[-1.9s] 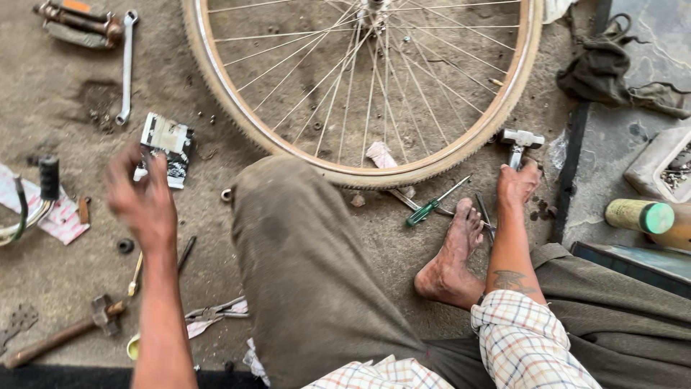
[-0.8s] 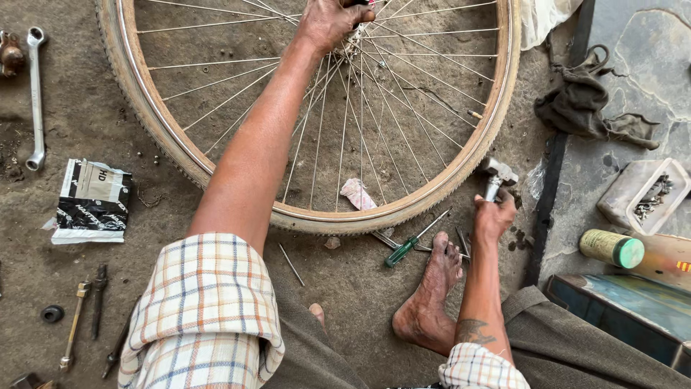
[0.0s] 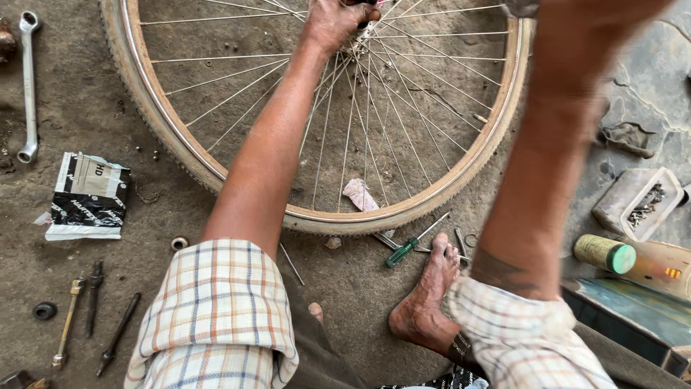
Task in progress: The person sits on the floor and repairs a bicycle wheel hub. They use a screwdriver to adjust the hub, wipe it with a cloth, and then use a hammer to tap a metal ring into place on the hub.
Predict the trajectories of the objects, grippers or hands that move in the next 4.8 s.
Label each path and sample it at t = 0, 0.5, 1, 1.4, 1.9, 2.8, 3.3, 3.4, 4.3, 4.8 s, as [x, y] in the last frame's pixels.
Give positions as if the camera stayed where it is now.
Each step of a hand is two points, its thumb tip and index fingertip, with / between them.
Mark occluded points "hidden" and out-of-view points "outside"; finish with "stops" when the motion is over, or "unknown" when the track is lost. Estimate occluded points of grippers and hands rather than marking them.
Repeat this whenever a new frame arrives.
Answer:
spoked bicycle wheel: [335, 45] [335, 45] [335, 45] [335, 45] [335, 45] [322, 50] [322, 50] [322, 45] [348, 30] [357, 35]
small hammer with steel handle: [520, 9] outside [537, 16] [478, 55] [486, 88] [420, 24] [395, 1] [365, 11] [567, 298] [529, 236]
dark hub axle rod: [365, 11] [379, 12] [377, 16] [373, 19] [369, 12] outside [345, 10] [341, 11] [383, 17] [383, 17]
left hand: [376, 12]/[370, 2] [380, 21]/[387, 13] [377, 22]/[383, 10] [371, 19]/[380, 18] outside outside [362, 6]/[347, 7] [362, 5]/[345, 8] [351, 224]/[371, 181] [359, 219]/[377, 198]
right hand: [425, 15]/outside [477, 8]/outside [462, 26]/outside [447, 75]/[480, 35] [456, 102]/[483, 67] [421, 48]/[448, 1] [385, 11]/outside [392, 21]/outside [468, 167]/[490, 124] [458, 132]/[483, 84]

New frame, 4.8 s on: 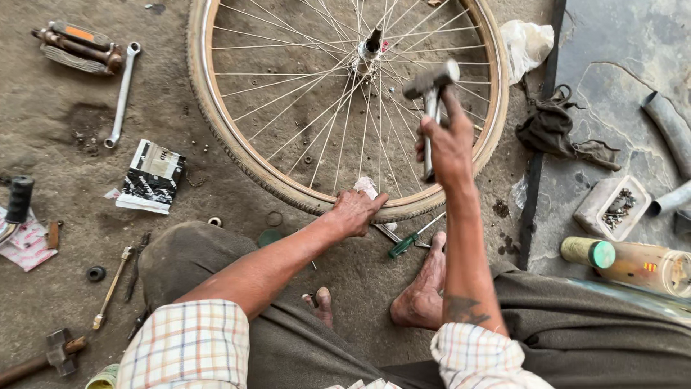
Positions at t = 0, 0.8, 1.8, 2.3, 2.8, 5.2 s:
spoked bicycle wheel: [356, 67] [343, 65] [337, 98] [345, 96] [357, 96] [359, 83]
small hammer with steel handle: [431, 106] [406, 35] [483, 197] [491, 201] stops
dark hub axle rod: [374, 41] [374, 41] [204, 59] [132, 66] hidden hidden
left hand: [360, 219]/[376, 200] [370, 214]/[383, 200] [341, 78]/[348, 86] [87, 68]/[65, 54] [164, 68]/[156, 76] unknown
right hand: [426, 114]/[443, 80] [400, 15]/[404, 2] [468, 205]/[477, 197] [443, 192]/[459, 200] [469, 190]/[466, 185] [348, 219]/[314, 189]

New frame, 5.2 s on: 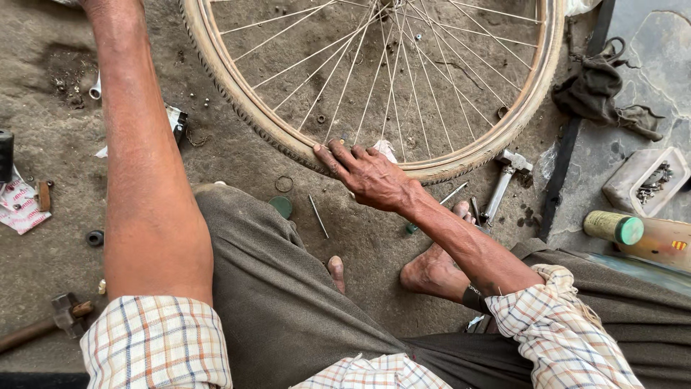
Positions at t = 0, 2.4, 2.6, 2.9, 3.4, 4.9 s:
spoked bicycle wheel: [378, 22] [383, 35] [380, 41] [371, 40] [376, 46] [367, 40]
dark cloth rag: [594, 93] [594, 93] [594, 93] [594, 93] [594, 93] [475, 43]
right hand: [355, 180]/[320, 147] [436, 99]/[436, 48] [438, 102]/[436, 49] [438, 103]/[436, 49] [438, 104]/[437, 53] [496, 16]/[500, 8]

